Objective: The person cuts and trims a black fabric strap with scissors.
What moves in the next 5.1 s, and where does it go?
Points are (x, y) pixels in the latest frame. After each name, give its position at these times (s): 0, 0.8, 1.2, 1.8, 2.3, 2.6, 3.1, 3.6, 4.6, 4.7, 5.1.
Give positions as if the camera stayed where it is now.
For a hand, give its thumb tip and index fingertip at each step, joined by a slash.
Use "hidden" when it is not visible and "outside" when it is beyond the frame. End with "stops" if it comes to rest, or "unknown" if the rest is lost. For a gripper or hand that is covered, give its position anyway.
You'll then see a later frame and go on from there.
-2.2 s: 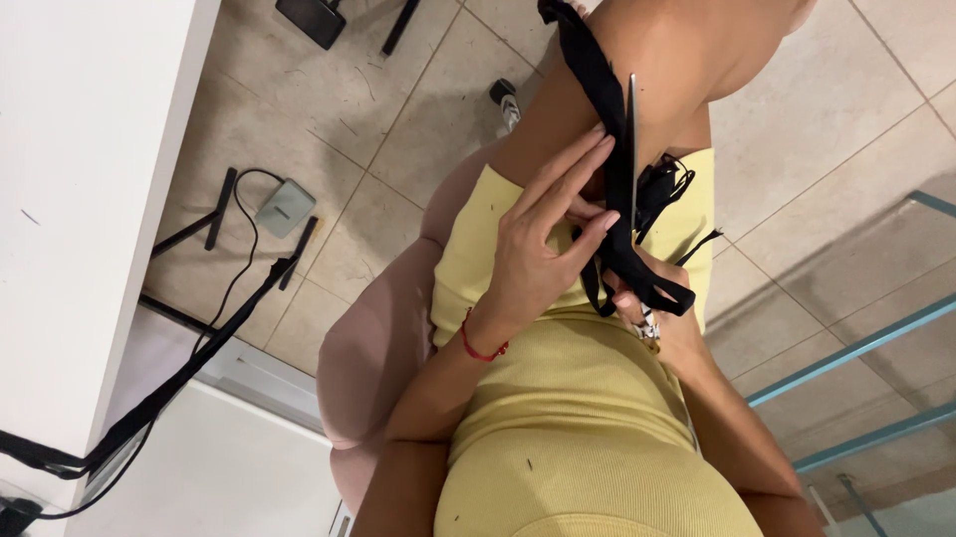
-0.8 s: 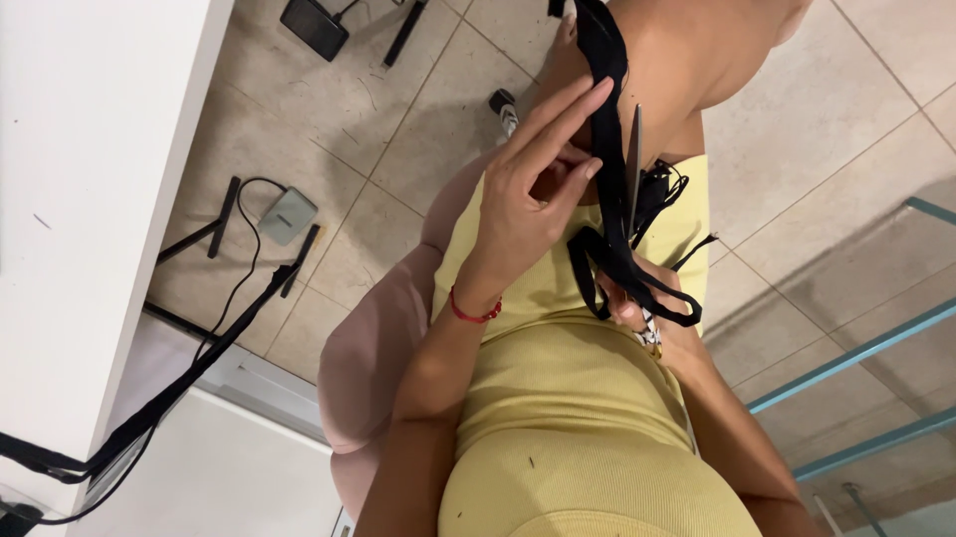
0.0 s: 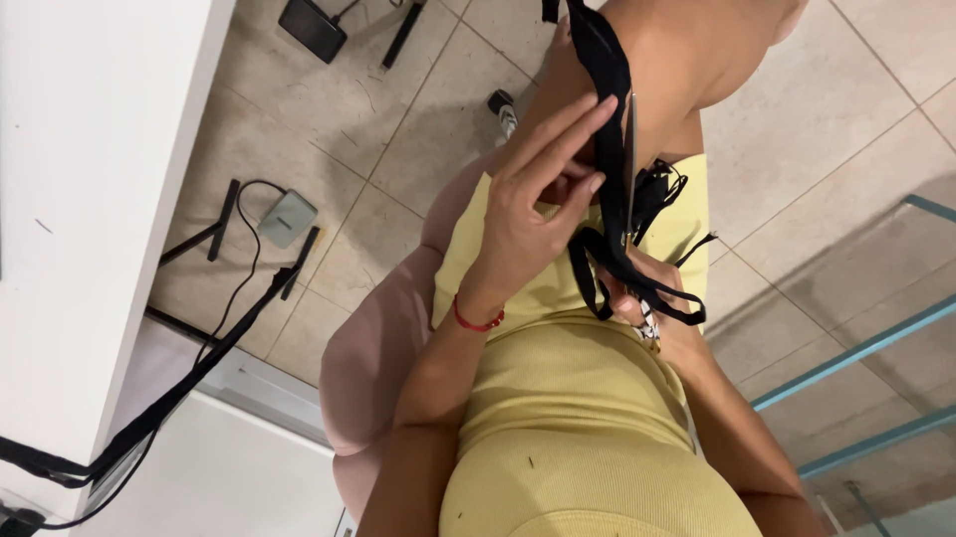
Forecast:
gold-handled scissors: (629, 227) (626, 212) (625, 223) (627, 233) (625, 223) (626, 228) (622, 224) (624, 215) (621, 207) (621, 211) (624, 230)
left hand: (599, 174)/(603, 114) (601, 182)/(610, 129) (609, 166)/(598, 102) (598, 158)/(599, 100) (599, 167)/(597, 115) (601, 170)/(598, 118) (597, 171)/(596, 120) (602, 186)/(598, 130) (602, 198)/(600, 142) (605, 200)/(601, 142) (599, 153)/(592, 95)
right hand: (618, 300)/(620, 295) (616, 281)/(613, 292) (609, 298)/(611, 301) (612, 302)/(611, 304) (609, 300)/(613, 297) (616, 304)/(614, 304) (604, 296)/(612, 315) (601, 291)/(601, 293) (599, 280)/(607, 299) (596, 285)/(609, 303) (612, 298)/(603, 307)

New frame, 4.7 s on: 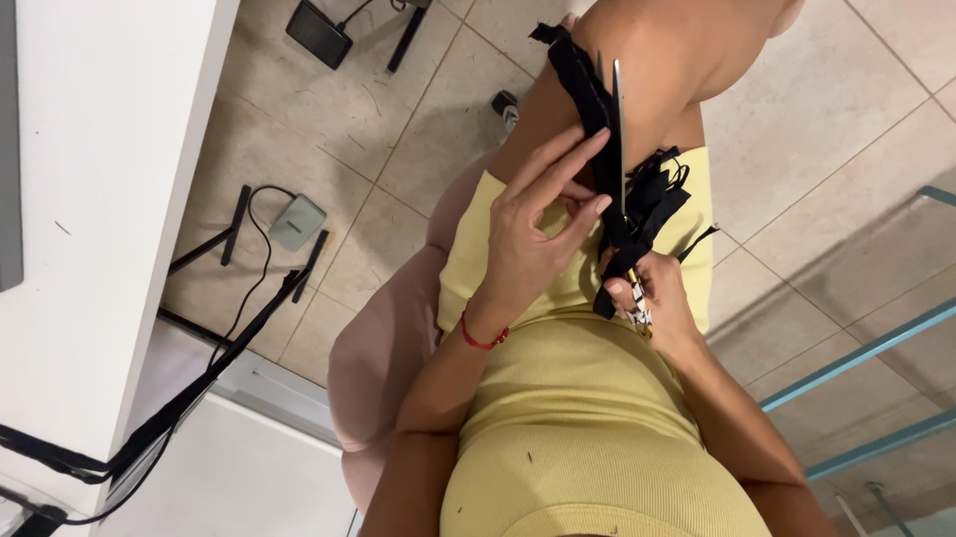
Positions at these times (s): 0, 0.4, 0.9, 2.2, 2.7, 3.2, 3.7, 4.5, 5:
gold-handled scissors: (623, 206) (626, 225) (628, 229) (627, 221) (624, 214) (628, 222) stops
left hand: (605, 194)/(598, 136) (597, 148)/(587, 90) (597, 150)/(591, 92) (602, 170)/(597, 107) (600, 167)/(579, 103) (606, 159)/(563, 103) (606, 161)/(563, 107) (607, 169)/(566, 102) (596, 152)/(590, 102)
right hand: (599, 280)/(613, 299) (615, 292)/(607, 302) (626, 303)/(604, 292) (625, 293)/(621, 301) (605, 282)/(615, 296) (631, 297)/(622, 304) (615, 295)/(606, 294) (619, 295)/(623, 302) (628, 296)/(617, 292)

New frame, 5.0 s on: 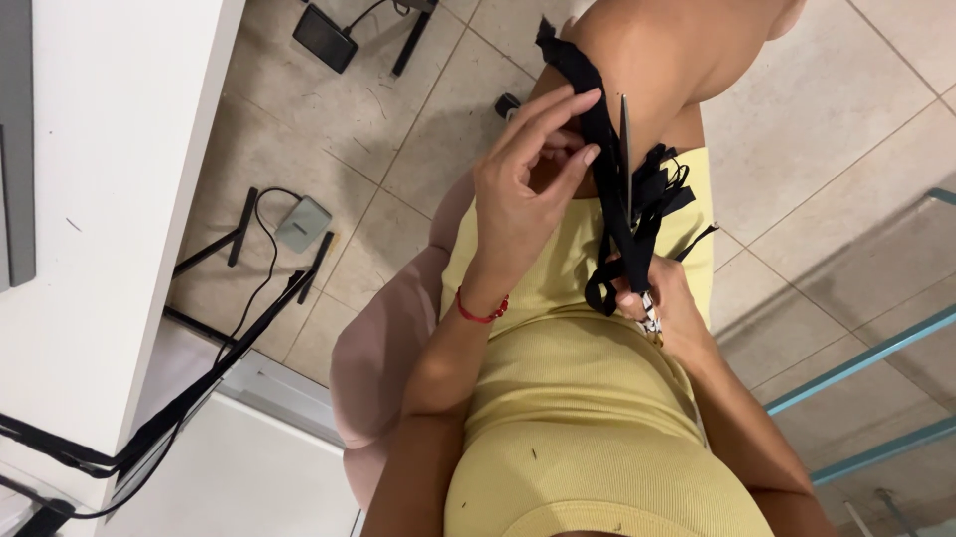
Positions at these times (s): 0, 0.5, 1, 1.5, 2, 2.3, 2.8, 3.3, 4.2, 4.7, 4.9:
gold-handled scissors: (629, 221) (626, 215) (627, 210) (629, 205) (628, 202) (625, 201) (626, 218) (626, 212) stops
long black fabric strap: (615, 216) (612, 215) (614, 213) (615, 214) (616, 212) (614, 214) (609, 215) (611, 215) (604, 224) stops
left hand: (594, 150)/(587, 101) (596, 148)/(588, 97) (599, 155)/(596, 103) (606, 174)/(599, 113) (608, 179)/(601, 119) (607, 182)/(598, 122) (592, 145)/(578, 83) (594, 147)/(583, 87) (606, 173)/(602, 118) stops
right hand: (627, 293)/(617, 290) (628, 293)/(629, 298) (636, 290)/(637, 293) (625, 280)/(628, 294) (623, 277)/(633, 302) (614, 277)/(629, 301) (617, 281)/(633, 296) (612, 277)/(622, 288) (617, 273)/(618, 292) (609, 273)/(610, 309) (609, 275)/(613, 313)

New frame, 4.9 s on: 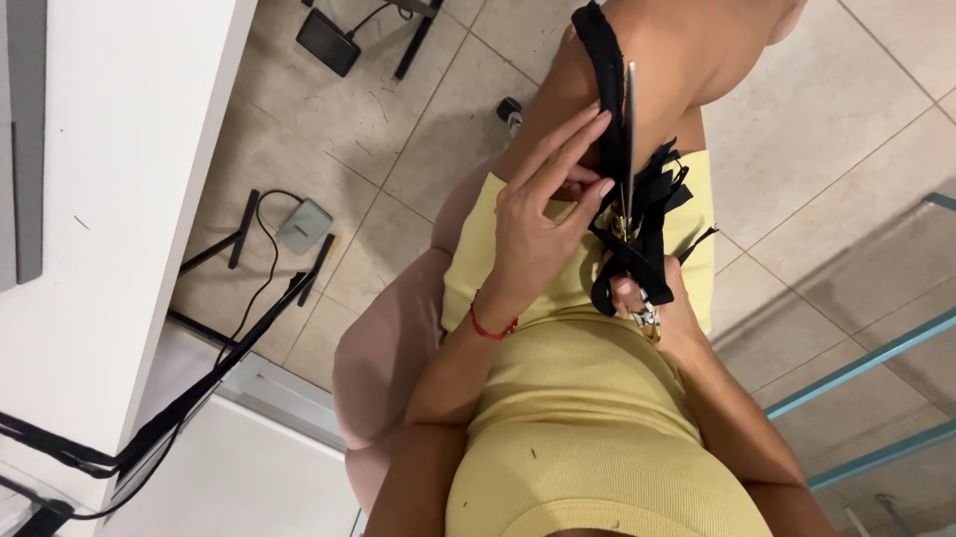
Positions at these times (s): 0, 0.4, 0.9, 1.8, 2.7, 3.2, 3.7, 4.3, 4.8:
gold-handled scissors: (627, 207) (624, 204) (621, 205) (626, 209) (717, 363) (820, 335) (891, 358) (735, 119) (826, 156)
long black fabric strap: (605, 231) (604, 237) (603, 242) (590, 214) (594, 265) (646, 267) (487, 500) (527, 459) (569, 464)
left hand: (605, 175)/(603, 120) (607, 186)/(604, 131) (608, 186)/(603, 132) (596, 135)/(585, 84) (524, 131)/(454, 56) (327, 255)/(301, 303) outside (407, 362)/(289, 324) (444, 337)/(344, 283)
right hand: (612, 275)/(615, 314) (599, 270)/(602, 294) (607, 272)/(617, 319) (614, 277)/(625, 315) (732, 409)/(742, 402) (807, 401)/(781, 366) (809, 357)/(844, 330) (695, 182)/(717, 175) unknown

